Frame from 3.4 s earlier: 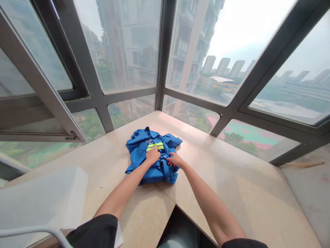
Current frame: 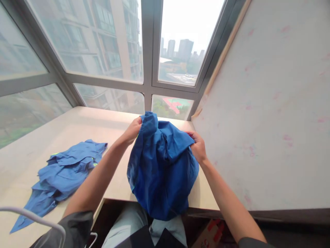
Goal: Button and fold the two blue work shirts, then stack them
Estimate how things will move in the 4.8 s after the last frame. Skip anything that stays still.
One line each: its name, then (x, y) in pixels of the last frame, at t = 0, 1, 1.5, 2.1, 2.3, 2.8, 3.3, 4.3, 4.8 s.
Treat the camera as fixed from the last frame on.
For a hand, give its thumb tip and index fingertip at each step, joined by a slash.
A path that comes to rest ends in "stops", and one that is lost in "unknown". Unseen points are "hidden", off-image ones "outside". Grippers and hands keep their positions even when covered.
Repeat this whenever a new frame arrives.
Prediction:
blue work shirt with reflective stripes: (162, 167) (168, 177) (166, 182) (151, 176) (150, 174) (158, 185) (156, 185) (155, 176) (151, 178)
right hand: (184, 138)/(183, 134) (171, 179)/(168, 179) (169, 182)/(167, 180) (171, 172)/(172, 160) (170, 170)/(173, 164) (177, 171)/(178, 173) (171, 166)/(169, 166) (177, 162)/(177, 162) (164, 158)/(162, 154)

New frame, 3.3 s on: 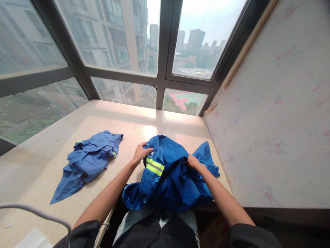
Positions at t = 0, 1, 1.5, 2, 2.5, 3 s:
blue work shirt with reflective stripes: (169, 176) (170, 167) (165, 169) (166, 162) (167, 169) (168, 170)
left hand: (154, 149)/(153, 145) (148, 146)/(143, 147) (147, 149)/(147, 145) (126, 133)/(122, 129) (142, 145)/(142, 139) (140, 156)/(143, 152)
right hand: (183, 160)/(182, 159) (193, 155)/(192, 156) (178, 151)/(175, 147) (211, 146)/(210, 144) (189, 150)/(188, 145) (189, 156)/(193, 149)

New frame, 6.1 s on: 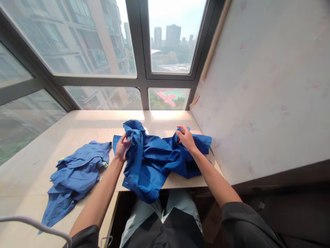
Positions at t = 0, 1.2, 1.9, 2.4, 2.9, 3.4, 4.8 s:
blue work shirt with reflective stripes: (157, 157) (162, 158) (162, 161) (163, 151) (163, 145) (162, 143) (158, 141)
right hand: (179, 132)/(178, 128) (180, 148)/(179, 144) (179, 160)/(177, 148) (181, 148)/(181, 138) (187, 141)/(185, 134) (187, 139)/(185, 133) (187, 152)/(188, 153)

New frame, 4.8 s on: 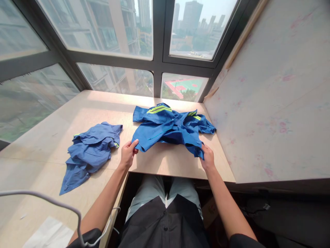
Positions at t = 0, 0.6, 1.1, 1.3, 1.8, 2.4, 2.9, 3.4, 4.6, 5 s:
blue work shirt with reflective stripes: (170, 129) (173, 135) (173, 138) (175, 146) (175, 149) (170, 145) (170, 149) stops
left hand: (139, 141)/(136, 145) (133, 145)/(132, 144) (136, 154)/(132, 152) (122, 158)/(116, 155) (138, 165)/(138, 154) (140, 159)/(130, 151) (134, 155)/(134, 151) (142, 162)/(137, 154) (166, 166)/(165, 154) (150, 160)/(146, 149)
right hand: (200, 144)/(199, 145) (200, 152)/(206, 149) (207, 155)/(211, 162) (226, 155)/(228, 159) (230, 155)/(227, 157) (179, 171)/(174, 169) (185, 175)/(181, 173) (186, 173)/(183, 171) (188, 175)/(185, 175) (201, 179)/(199, 182)

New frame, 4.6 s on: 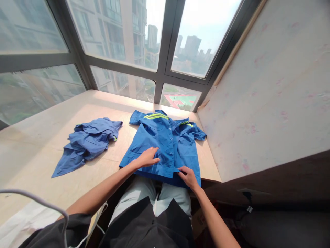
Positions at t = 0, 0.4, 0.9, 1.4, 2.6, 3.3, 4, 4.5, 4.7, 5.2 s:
blue work shirt with reflective stripes: (165, 146) (164, 146) (164, 145) (164, 147) (164, 148) (164, 148) (162, 151) (162, 153) (162, 152) (161, 150)
left hand: (159, 160)/(159, 150) (145, 155)/(142, 146) (147, 139)/(146, 138) (153, 145)/(151, 138) (153, 144)/(150, 137) (151, 144)/(148, 137) (138, 115)/(133, 118) (127, 115)/(126, 117) unknown
right hand: (179, 171)/(176, 171) (190, 176)/(189, 178) (185, 152)/(185, 144) (180, 136)/(183, 132) (182, 135)/(184, 133) (183, 136)/(184, 133) stops

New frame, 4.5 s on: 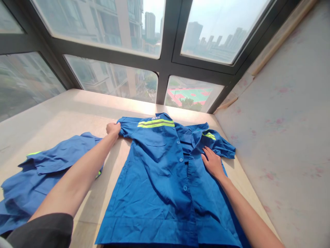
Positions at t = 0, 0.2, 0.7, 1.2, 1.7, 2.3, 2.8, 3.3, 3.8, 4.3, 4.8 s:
blue work shirt with reflective stripes: (173, 178) (172, 177) (171, 175) (170, 176) (170, 176) (174, 174) (172, 167) (175, 167) stops
right hand: (202, 154)/(201, 148) (203, 156)/(202, 149) (203, 157)/(202, 150) (200, 152)/(201, 147) (201, 153)/(201, 147) (209, 138)/(204, 137) (180, 126)/(177, 125) (182, 129)/(181, 130) (185, 113)/(185, 115) (192, 127)/(196, 126) (204, 112)/(207, 109)

